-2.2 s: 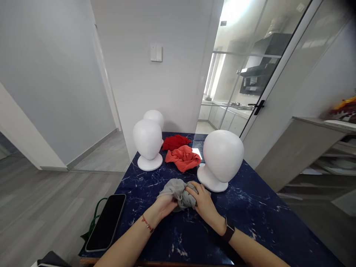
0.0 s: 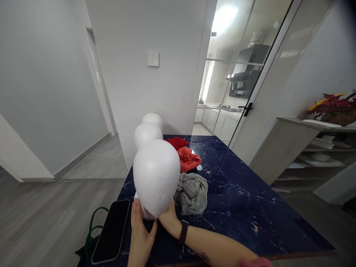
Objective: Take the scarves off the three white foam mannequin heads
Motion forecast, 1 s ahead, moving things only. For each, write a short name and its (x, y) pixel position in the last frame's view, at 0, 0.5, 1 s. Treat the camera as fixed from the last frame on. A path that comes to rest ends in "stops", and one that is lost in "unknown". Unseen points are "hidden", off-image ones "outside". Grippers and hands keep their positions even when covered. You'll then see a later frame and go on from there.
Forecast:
gray scarf: (192, 193) (193, 190) (203, 187)

